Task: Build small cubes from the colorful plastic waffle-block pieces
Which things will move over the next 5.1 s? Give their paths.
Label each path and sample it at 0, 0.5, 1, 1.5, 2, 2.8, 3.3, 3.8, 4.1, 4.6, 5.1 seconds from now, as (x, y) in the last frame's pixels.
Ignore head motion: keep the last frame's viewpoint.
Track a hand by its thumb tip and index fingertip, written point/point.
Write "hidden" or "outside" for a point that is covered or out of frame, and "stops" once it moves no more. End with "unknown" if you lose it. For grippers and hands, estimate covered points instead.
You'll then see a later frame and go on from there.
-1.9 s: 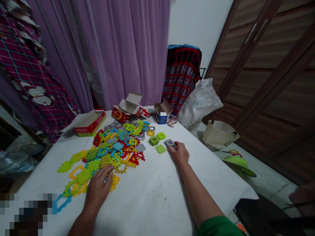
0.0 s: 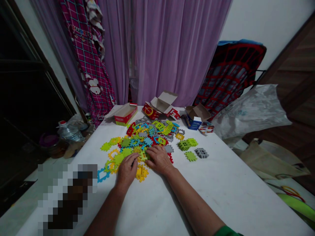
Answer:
lime green window waffle piece: (143, 154) (170, 156) (177, 158) (180, 159) (179, 163) (177, 162) (176, 164) (181, 160) (182, 160) (183, 161) (185, 159)
right hand: (146, 162)/(144, 152) (174, 155)/(171, 155) (177, 161)/(182, 156) (176, 162)/(183, 154) (192, 173)/(186, 166) (186, 167)/(181, 160) (184, 169)/(182, 164) (186, 166)/(188, 164) (185, 167)/(188, 161) (188, 165)/(189, 164) (194, 168)/(191, 158)

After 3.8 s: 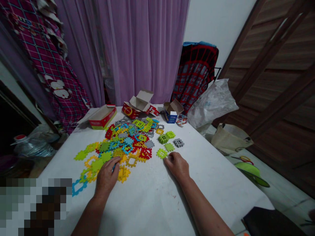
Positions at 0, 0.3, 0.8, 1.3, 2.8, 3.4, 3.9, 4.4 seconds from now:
right hand: (166, 158)/(168, 156) (165, 159)/(168, 153) (167, 157)/(169, 156) (172, 158)/(170, 150) (163, 144)/(171, 136) (162, 143)/(169, 135) (159, 142)/(166, 134) (171, 158)/(169, 152)

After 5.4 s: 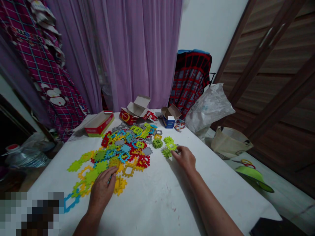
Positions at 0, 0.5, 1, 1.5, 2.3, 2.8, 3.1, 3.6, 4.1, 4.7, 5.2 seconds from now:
lime green window waffle piece: (172, 147) (169, 139) stops
pile of colorful waffle pieces: (119, 151) (119, 151) (119, 151) (119, 151) (119, 151) (122, 153) (123, 152) (126, 151) (129, 150) stops
left hand: (114, 174)/(118, 170) (114, 174)/(117, 170) (114, 174)/(117, 170) (115, 174)/(118, 170) (119, 177)/(122, 173) (108, 175)/(107, 168) (120, 169)/(113, 162) (97, 153)/(90, 153) (125, 160)/(127, 154) (108, 166)/(112, 160) (112, 169)/(110, 164)
right hand: (173, 151)/(176, 150) (170, 142)/(174, 142) (169, 142)/(174, 142) (171, 154)/(170, 156) (161, 161)/(160, 164) (156, 164)/(156, 167) (156, 165)/(156, 168) (156, 164)/(157, 166) stops

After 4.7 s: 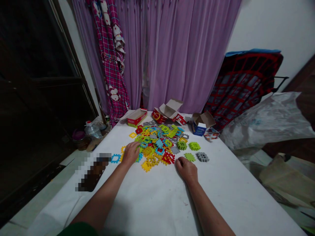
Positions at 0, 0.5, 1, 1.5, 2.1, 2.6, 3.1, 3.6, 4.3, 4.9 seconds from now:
solid lime green waffle piece: hidden hidden (139, 144) (174, 158) (183, 164) (180, 159) stops
left hand: (139, 148)/(142, 145) (141, 151)/(140, 148) (137, 142)/(138, 142) (173, 156)/(171, 156) (181, 170)/(180, 157) (178, 164)/(177, 155) (179, 163)/(176, 155) (175, 161)/(173, 154) (165, 151)/(164, 146) (160, 140)/(160, 141)
right hand: (178, 160)/(178, 162) (178, 160)/(178, 162) (182, 160)/(181, 162) (186, 161)/(185, 161) (189, 161)/(187, 162) (208, 160)/(206, 164) (206, 162)/(204, 163) stops

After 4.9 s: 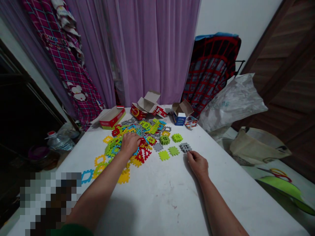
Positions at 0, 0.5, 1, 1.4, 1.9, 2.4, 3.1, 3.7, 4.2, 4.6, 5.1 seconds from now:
solid red waffle piece: hidden (146, 151) (141, 144) (141, 151) (140, 150) (131, 147) hidden hidden (125, 146) stops
solid blue waffle piece: (141, 152) (147, 162) stops
red window waffle piece: hidden hidden hidden hidden hidden hidden (138, 142) (142, 141) (155, 152) (158, 156) (196, 140)
left hand: (140, 140)/(141, 141) (143, 151)/(142, 151) (138, 146)/(136, 145) (134, 148)/(136, 145) (140, 155)/(139, 146) (131, 150)/(129, 142) (136, 143)/(140, 144) (138, 141)/(138, 140) (152, 153)/(151, 152) (154, 155)/(155, 154) (138, 151)/(139, 147)
right hand: (188, 153)/(187, 153) (188, 154)/(187, 154) (188, 154)/(187, 154) (188, 154)/(187, 154) (188, 154)/(186, 154) (188, 154)/(186, 154) (188, 154)/(187, 154) (188, 154)/(186, 154) (173, 155)/(172, 151) (160, 162)/(162, 151) (195, 142)/(200, 143)

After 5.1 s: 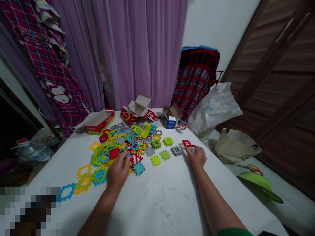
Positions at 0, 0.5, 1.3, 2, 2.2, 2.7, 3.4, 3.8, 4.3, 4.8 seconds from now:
red window waffle piece: (187, 144) (180, 140) stops
blue open-frame waffle piece: (125, 157) (125, 157) (125, 157) (125, 158) (126, 158) (160, 161) (157, 166) (156, 165) (175, 152) (186, 148)
left hand: (129, 158)/(129, 153) (123, 159)/(124, 154) (103, 161)/(106, 157) stops
right hand: (185, 145)/(190, 145) (180, 143)/(184, 142) (173, 151)/(172, 150) (128, 163)/(128, 156) (128, 162)/(131, 156) (157, 163)/(164, 162) (163, 170)/(161, 164) (161, 171)/(158, 163) (176, 156)/(179, 154) (187, 151)/(191, 149)

